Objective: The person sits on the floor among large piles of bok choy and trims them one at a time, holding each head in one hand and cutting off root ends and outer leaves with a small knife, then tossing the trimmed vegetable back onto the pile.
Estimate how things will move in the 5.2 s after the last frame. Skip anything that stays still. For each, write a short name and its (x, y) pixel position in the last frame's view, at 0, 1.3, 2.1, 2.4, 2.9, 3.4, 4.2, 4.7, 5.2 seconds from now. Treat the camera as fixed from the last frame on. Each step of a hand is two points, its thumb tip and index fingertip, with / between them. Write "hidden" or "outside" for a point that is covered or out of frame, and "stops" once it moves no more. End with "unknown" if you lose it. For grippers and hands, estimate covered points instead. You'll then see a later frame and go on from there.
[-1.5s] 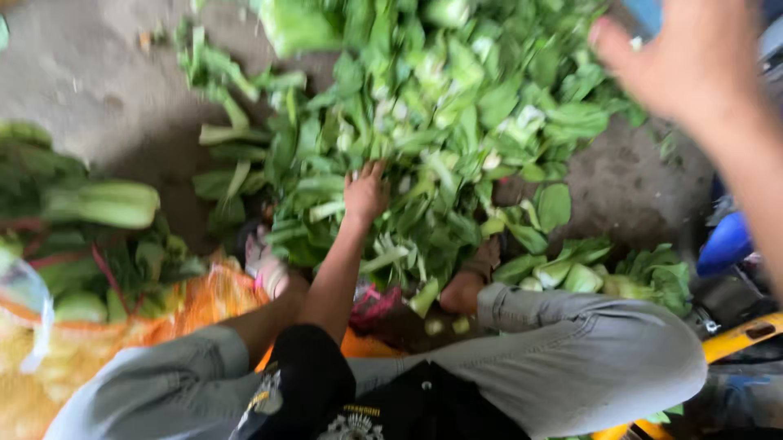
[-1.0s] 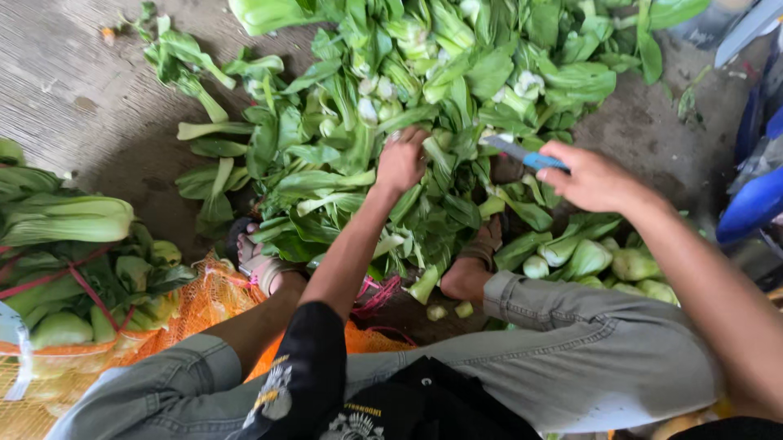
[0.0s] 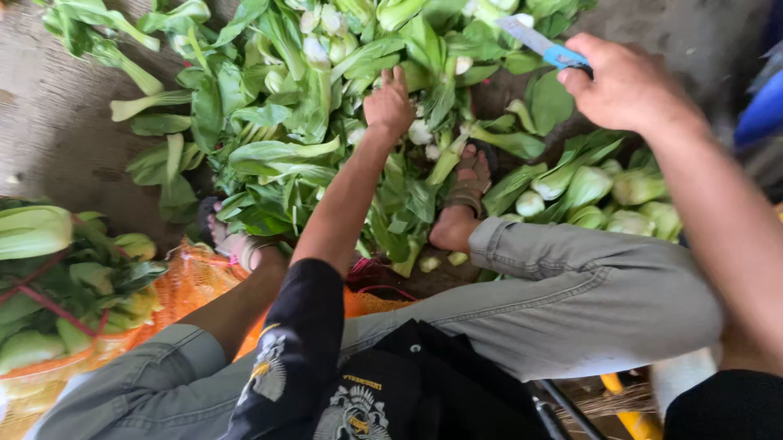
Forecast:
blue-handled knife: (548, 50) (464, 97) outside (497, 60) (441, 130) (433, 128) (451, 121) (448, 136) (526, 24)
round-based bok choy head: (416, 73) (395, 100) (439, 134) (435, 115) (394, 99) (403, 98) (421, 112) (428, 120) (444, 145)
left hand: (408, 102)/(399, 60) (421, 128)/(357, 62) (458, 165)/(417, 96) (444, 140)/(422, 77) (431, 112)/(368, 64) (424, 127)/(377, 63) (438, 147)/(416, 91) (440, 163)/(414, 84) (449, 179)/(431, 101)
right hand: (566, 79)/(571, 58) (491, 97)/(494, 80) (559, 15)/(574, 32) (519, 78)/(513, 99) (455, 142)/(485, 125) (449, 137)/(478, 117) (470, 114)/(509, 98) (467, 141)/(503, 120) (542, 47)/(565, 50)

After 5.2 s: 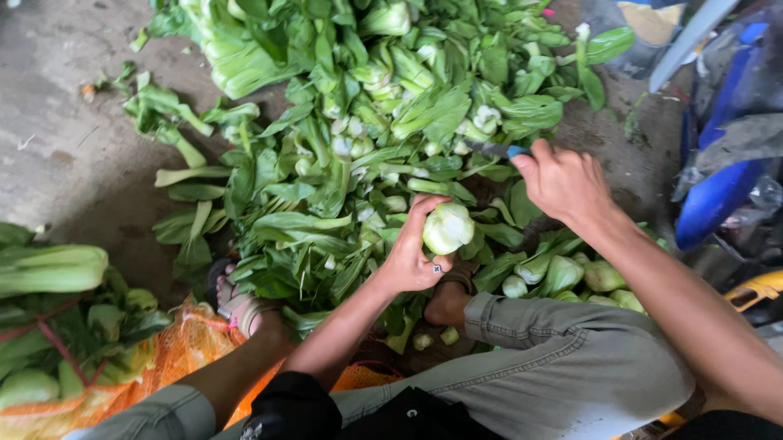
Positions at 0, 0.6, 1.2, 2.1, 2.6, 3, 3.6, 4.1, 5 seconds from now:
blue-handled knife: (507, 150) (476, 200) (639, 237) (582, 216) (566, 227) (562, 229) (573, 239) (563, 232) (559, 234)
round-based bok choy head: (448, 229) (451, 210) (631, 253) hidden hidden hidden hidden hidden hidden
left hand: (453, 254)/(439, 195) (450, 233)/(438, 181) (358, 203)/(335, 168) (378, 163)/(376, 133) (327, 263)/(324, 251) (349, 223)/(345, 189) (223, 183)/(211, 170) (318, 211)/(326, 196) (314, 187)/(306, 171)
right hand: (518, 167)/(535, 170) (449, 234)/(451, 178) (620, 275)/(631, 227) (569, 228)/(588, 212) (563, 231)/(584, 229) (564, 235)/(585, 228) (577, 251)/(591, 247) (567, 239)/(589, 232) (554, 243)/(574, 232)

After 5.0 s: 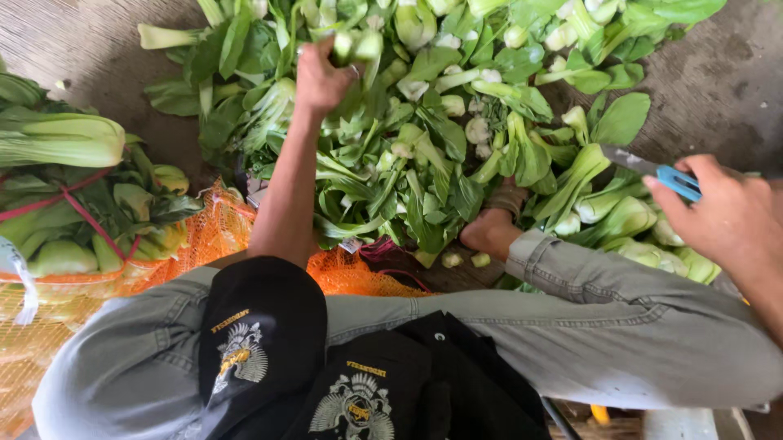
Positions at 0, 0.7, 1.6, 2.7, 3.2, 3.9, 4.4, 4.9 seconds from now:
blue-handled knife: (658, 172) (551, 127) hidden (598, 85) (614, 71) (639, 49) (536, 140) (547, 129)
small leafy bok choy: (366, 54) (513, 105) (528, 120) (527, 122) (549, 112) (581, 97) (534, 150) (550, 157)
small slim bok choy: (341, 49) (460, 126) (465, 140) (469, 117) (492, 110) (522, 100) (513, 109) (503, 118)
left hand: (358, 67)/(350, 43) (509, 133)/(506, 91) (527, 140)/(513, 107) (513, 131)/(514, 111) (508, 51)/(500, 9) (554, 135)/(539, 82) (530, 164)/(516, 62) (503, 141)/(508, 127)
right hand: (647, 183)/(680, 174) (556, 151)/(604, 139) (617, 84)/(613, 117) (554, 129)/(551, 126) (488, 120)/(496, 120) (581, 113)/(580, 87) (536, 160)/(521, 118) (560, 148)/(564, 111)

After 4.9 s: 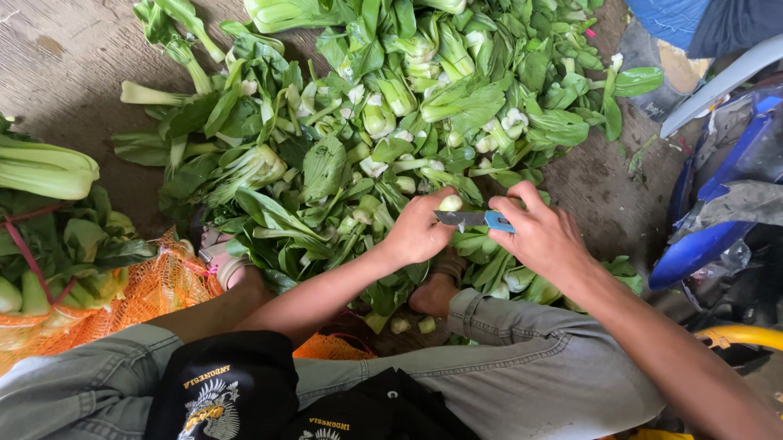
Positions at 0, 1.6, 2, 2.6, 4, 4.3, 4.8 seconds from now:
blue-handled knife: (483, 219) hidden outside (534, 210) (530, 222) (581, 204) (580, 210)
small leafy bok choy: (487, 241) (518, 174) hidden hidden hidden hidden hidden
small slim bok choy: (450, 207) (490, 143) hidden hidden hidden hidden hidden
left hand: (450, 224)/(454, 214) (273, 109)/(237, 72) (369, 160)/(358, 133) (369, 230)/(379, 199) (322, 215)/(332, 197) (396, 173)/(392, 148) (376, 129)/(360, 91)
right hand: (494, 234)/(496, 206) (501, 135)/(495, 98) (697, 5)/outside (537, 230)/(538, 214) (542, 235)/(532, 212) (569, 221)/(580, 202) (572, 226)/(579, 200)

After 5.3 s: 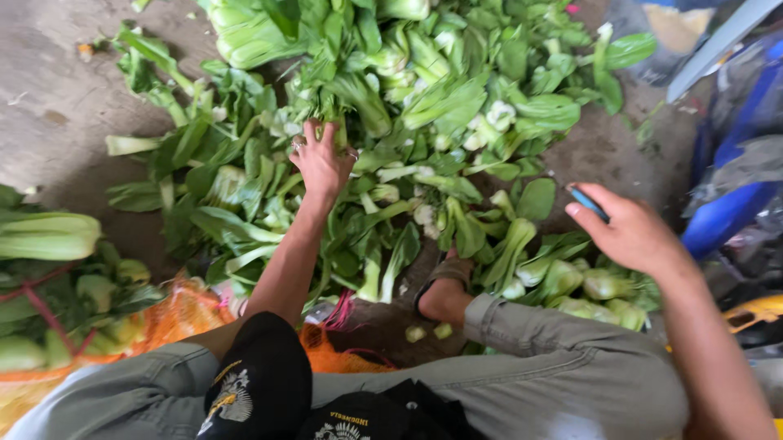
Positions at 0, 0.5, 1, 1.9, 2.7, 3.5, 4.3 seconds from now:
blue-handled knife: (580, 197) (524, 171) (476, 177) (449, 178) (493, 167) (513, 131) (478, 168)
large bok choy head: (355, 100) (338, 133) (359, 154) (414, 171) (412, 179) (438, 212) (447, 191)
left hand: (350, 153)/(336, 127) (358, 152)/(309, 109) (367, 140)/(336, 131) (443, 192)/(410, 143) (431, 212)/(413, 148) (453, 248)/(441, 195) (444, 193)/(431, 167)
right hand: (569, 209)/(571, 184) (538, 188)/(530, 161) (488, 188)/(488, 176) (463, 189)/(491, 188) (512, 178)/(526, 179) (530, 145)/(550, 159) (447, 224)/(459, 167)

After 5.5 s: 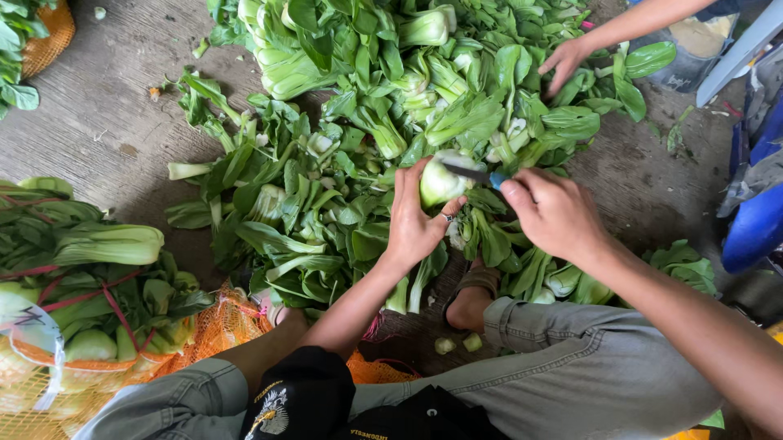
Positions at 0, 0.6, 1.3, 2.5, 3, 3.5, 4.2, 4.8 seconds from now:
blue-handled knife: (489, 178) (467, 197) (535, 157) (695, 355) (462, 171) (433, 121) (519, 185) (490, 188)
large bok choy head: (445, 182) (438, 191) (444, 197) (646, 430) hidden hidden hidden hidden
long-leaved bok choy head: (462, 120) (462, 120) (462, 120) (462, 120) (462, 120) (445, 132) (457, 172) (447, 185)
left hand: (459, 203)/(427, 158) (448, 211)/(416, 175) (470, 214)/(428, 175) (415, 255)/(415, 220) (406, 196)/(413, 190) (408, 176)/(413, 174) (480, 187)/(446, 139) (472, 200)/(442, 156)
right hand: (508, 185)/(518, 190) (482, 207)/(508, 203) (513, 189)/(513, 178) (669, 393)/(707, 407) (473, 184)/(468, 167) (449, 130)/(452, 130) (531, 185)/(546, 172) (502, 199)/(519, 183)

